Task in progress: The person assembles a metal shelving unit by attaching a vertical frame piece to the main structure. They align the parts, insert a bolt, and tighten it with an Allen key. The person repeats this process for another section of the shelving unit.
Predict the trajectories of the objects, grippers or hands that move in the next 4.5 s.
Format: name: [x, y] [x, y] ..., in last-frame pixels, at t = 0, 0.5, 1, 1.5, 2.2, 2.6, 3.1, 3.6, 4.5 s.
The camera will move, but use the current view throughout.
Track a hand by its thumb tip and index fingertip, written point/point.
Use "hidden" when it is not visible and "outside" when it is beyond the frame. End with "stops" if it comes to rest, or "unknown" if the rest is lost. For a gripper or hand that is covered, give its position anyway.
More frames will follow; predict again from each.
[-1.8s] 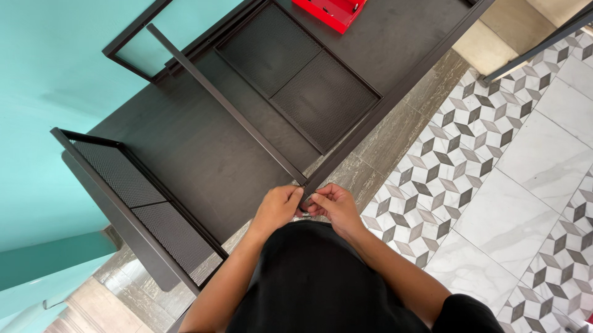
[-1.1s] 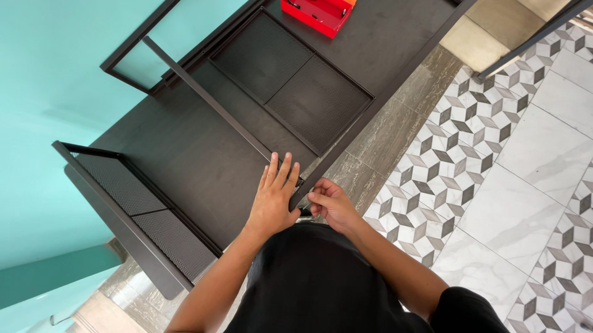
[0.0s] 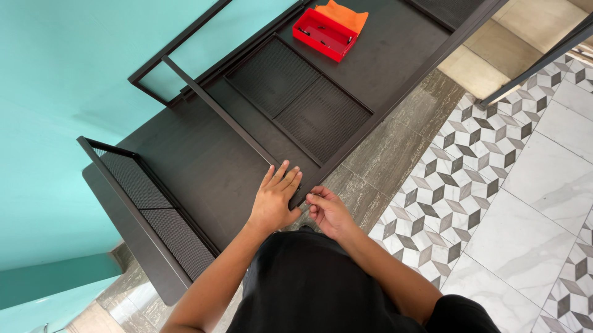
small silver Allen key: [309, 203] [302, 204] [297, 206] [297, 204] [310, 200] [294, 208] [297, 206] [305, 197] [300, 199]
left hand: [296, 204]/[299, 172] [281, 219]/[291, 173] [268, 220]/[280, 181] [269, 220]/[278, 181] [269, 220]/[279, 181] [271, 220]/[280, 181] [269, 220]/[281, 182] [267, 221]/[281, 181] [271, 209]/[279, 181]
right hand: [311, 195]/[313, 192] [307, 197]/[310, 198] [304, 195]/[308, 204] [296, 211]/[296, 201] [302, 199]/[310, 187] [299, 204]/[290, 215] [291, 214]/[299, 212] [307, 192]/[319, 186] [301, 200]/[297, 204]

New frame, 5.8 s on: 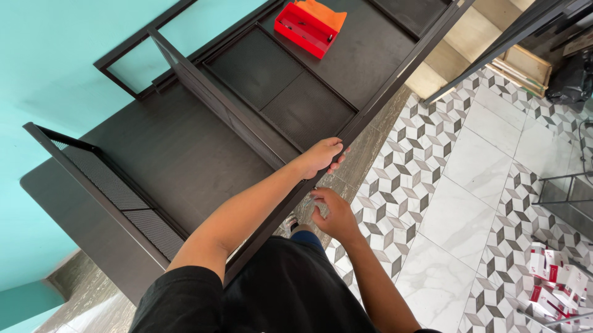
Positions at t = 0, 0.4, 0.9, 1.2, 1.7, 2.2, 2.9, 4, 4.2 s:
small silver Allen key: [314, 195] [321, 190] [324, 182] [322, 180] [313, 189] [309, 198] [318, 180] stops
right hand: [313, 207]/[314, 192] [321, 195]/[322, 188] [329, 179]/[336, 172] [318, 188]/[323, 179] [316, 191]/[311, 191] [313, 194]/[313, 187] [321, 181]/[324, 174] stops

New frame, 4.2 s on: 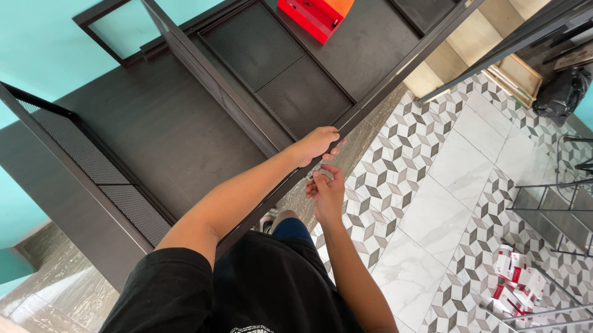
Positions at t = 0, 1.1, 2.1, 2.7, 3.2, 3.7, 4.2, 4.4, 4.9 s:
small silver Allen key: [313, 173] [315, 181] [316, 185] [311, 185] [311, 185] [308, 185] [301, 191] [299, 192] [313, 182]
right hand: [316, 173]/[322, 168] [309, 198]/[313, 187] [313, 189]/[321, 181] [308, 188]/[312, 192] [314, 182]/[314, 190] [313, 180]/[315, 181] [307, 184]/[300, 197] [307, 183]/[304, 189] [306, 197]/[314, 188]

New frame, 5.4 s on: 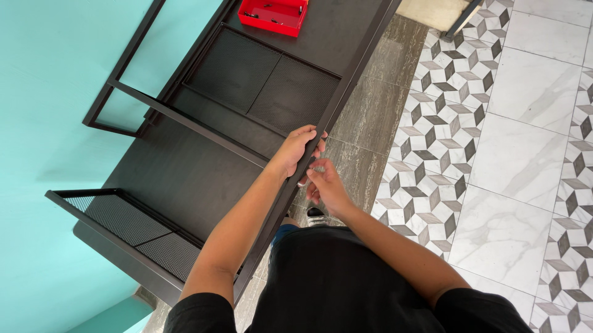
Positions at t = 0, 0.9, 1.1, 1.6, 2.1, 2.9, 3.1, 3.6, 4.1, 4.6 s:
left hand: [314, 130]/[325, 135] [313, 129]/[325, 134] [312, 129]/[323, 135] [312, 133]/[322, 138] [311, 137]/[309, 122] [284, 196]/[288, 168] [290, 202]/[289, 170] [287, 187]/[266, 162] [360, 160]/[358, 154] [383, 128]/[382, 122]
right hand: [311, 171]/[310, 171] [302, 187]/[305, 197] [301, 185]/[303, 201] [298, 191]/[299, 194] [326, 220]/[331, 220] [391, 287]/[392, 291] [400, 272]/[401, 275] [429, 228]/[429, 234] [445, 206]/[444, 213] [441, 140]/[437, 146]

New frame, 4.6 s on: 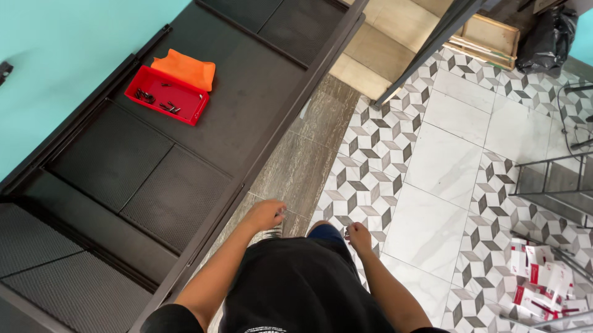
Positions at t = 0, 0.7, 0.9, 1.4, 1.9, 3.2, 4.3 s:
small silver Allen key: hidden hidden hidden [375, 77] [371, 29] [354, 12] [349, 14]
left hand: [283, 218]/[284, 210] [315, 141]/[315, 137] [330, 110]/[328, 105] [346, 42]/[344, 33] [353, 5]/outside [353, 6]/outside [356, 2]/outside
right hand: [348, 224]/[345, 228] [374, 140]/[371, 144] [379, 109]/[376, 115] [373, 70]/[372, 75] [370, 23]/[366, 26] [356, 9]/[356, 10] [351, 14]/[349, 14]

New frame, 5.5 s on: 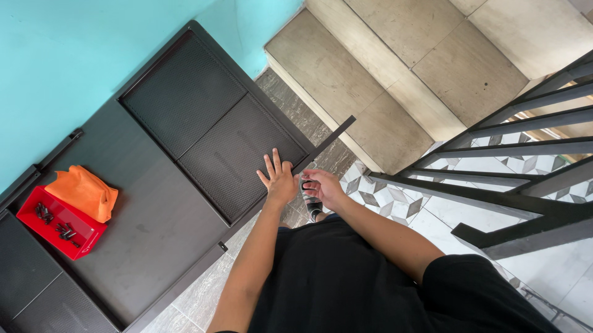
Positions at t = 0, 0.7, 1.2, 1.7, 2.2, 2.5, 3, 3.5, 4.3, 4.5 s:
small silver Allen key: [302, 178] [309, 172] [308, 173] [306, 171] [315, 165] [306, 174] [306, 176] [315, 166] [307, 173] [312, 168]
right hand: [312, 176]/[306, 173] [314, 166]/[308, 173] [315, 168]/[310, 167] [306, 172]/[307, 173] [323, 163]/[325, 157] [308, 178]/[307, 174] [306, 175]/[310, 175] [323, 162]/[326, 158] [306, 173]/[307, 171] [313, 168]/[314, 164]

